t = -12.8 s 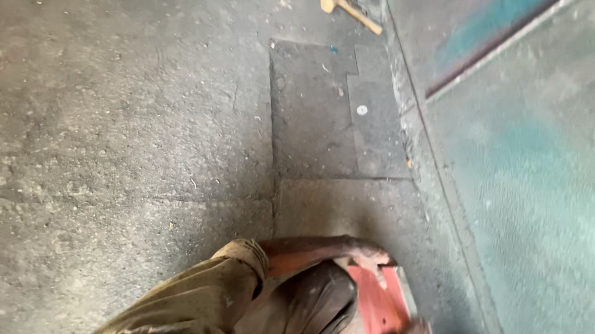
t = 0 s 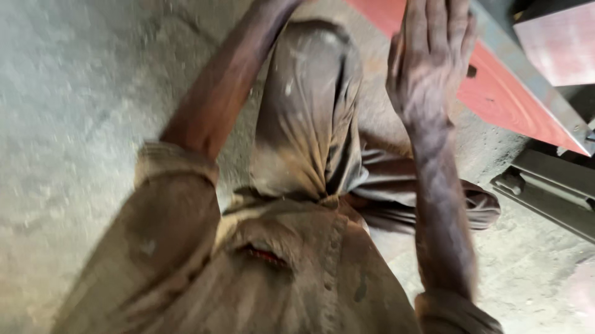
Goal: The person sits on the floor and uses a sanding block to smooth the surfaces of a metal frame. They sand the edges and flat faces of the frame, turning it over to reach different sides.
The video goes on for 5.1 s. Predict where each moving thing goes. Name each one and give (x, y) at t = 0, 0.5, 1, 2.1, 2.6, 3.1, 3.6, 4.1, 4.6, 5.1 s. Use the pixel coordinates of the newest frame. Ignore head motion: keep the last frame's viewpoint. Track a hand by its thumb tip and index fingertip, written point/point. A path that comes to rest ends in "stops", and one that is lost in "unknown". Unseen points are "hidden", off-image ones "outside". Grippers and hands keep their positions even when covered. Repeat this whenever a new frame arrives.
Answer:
red metal panel with cutout: hidden hidden (436, 33) (540, 113) (542, 132) (560, 106) (552, 99) (592, 144) (566, 126) (542, 124)
folded sandpaper piece: hidden hidden hidden (572, 194) (546, 232) outside (559, 213) (527, 221) (516, 210) (525, 221)
right hand: (402, 22)/outside (497, 121)/(548, 100) (461, 86)/(509, 67) (532, 207)/(592, 205) outside (593, 177)/outside (575, 193)/outside (543, 202)/outside (540, 196)/outside (536, 200)/outside

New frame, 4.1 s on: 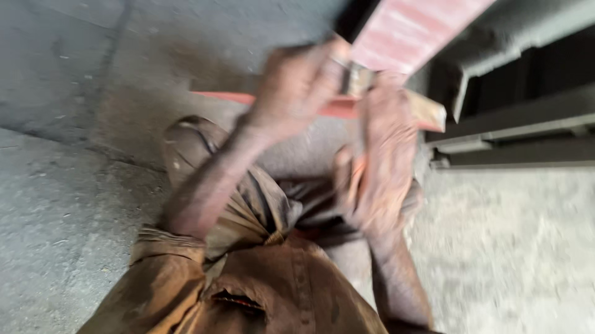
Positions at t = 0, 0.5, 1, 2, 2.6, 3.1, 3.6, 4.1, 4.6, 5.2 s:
red metal panel with cutout: (339, 102) (328, 101) (332, 107) (326, 97) (327, 108) (323, 98) (337, 80) (389, 81) (331, 81) (309, 79)
folded sandpaper piece: (359, 167) (381, 167) (381, 170) (386, 150) (340, 172) (433, 107) (374, 96) (311, 85) (413, 126) (361, 135)
left hand: (342, 45)/(350, 67) (300, 62)/(307, 79) (311, 74)/(313, 91) (278, 43)/(291, 61) (318, 73)/(324, 79) (304, 42)/(313, 61) (323, 23)/(330, 36) (334, 11)/(333, 35) (326, 17)/(332, 31) (261, 32)/(264, 58)
right hand: (356, 149)/(381, 97) (387, 149)/(412, 124) (376, 153)/(406, 119) (385, 141)/(410, 112) (344, 149)/(361, 108) (385, 111)/(417, 75) (358, 95)/(413, 61) (335, 102)/(384, 43) (384, 97)/(418, 55) (366, 118)/(403, 84)

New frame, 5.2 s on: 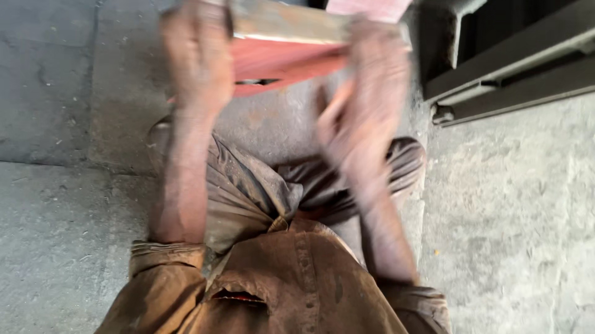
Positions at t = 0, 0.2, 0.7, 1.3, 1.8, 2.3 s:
red metal panel with cutout: (274, 54) (268, 59) (339, 48) (266, 51) (281, 51) hidden
folded sandpaper piece: (339, 102) (287, 120) (237, 77) (409, 66) (385, 68) (275, 87)
left hand: (209, 13)/(225, 41) outside/(225, 23) outside/(251, 20) outside/(179, 7) outside unknown
right hand: (343, 83)/(371, 37) (297, 86)/(312, 29) (294, 86)/(342, 34) (401, 64)/(418, 34) (369, 71)/(406, 32) (285, 94)/(303, 62)

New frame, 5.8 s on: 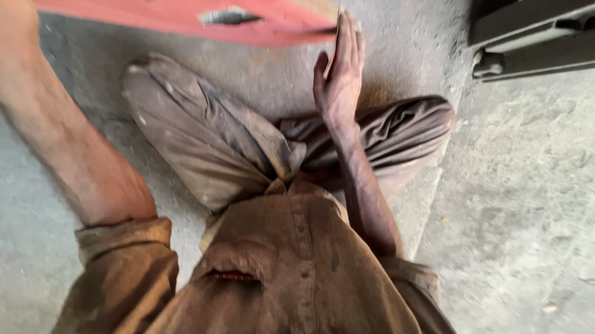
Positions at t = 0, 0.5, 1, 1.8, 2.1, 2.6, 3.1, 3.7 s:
folded sandpaper piece: (335, 46) (269, 27) outside outside outside outside outside outside
right hand: (342, 52)/(358, 17) (242, 1)/outside outside outside outside outside outside outside

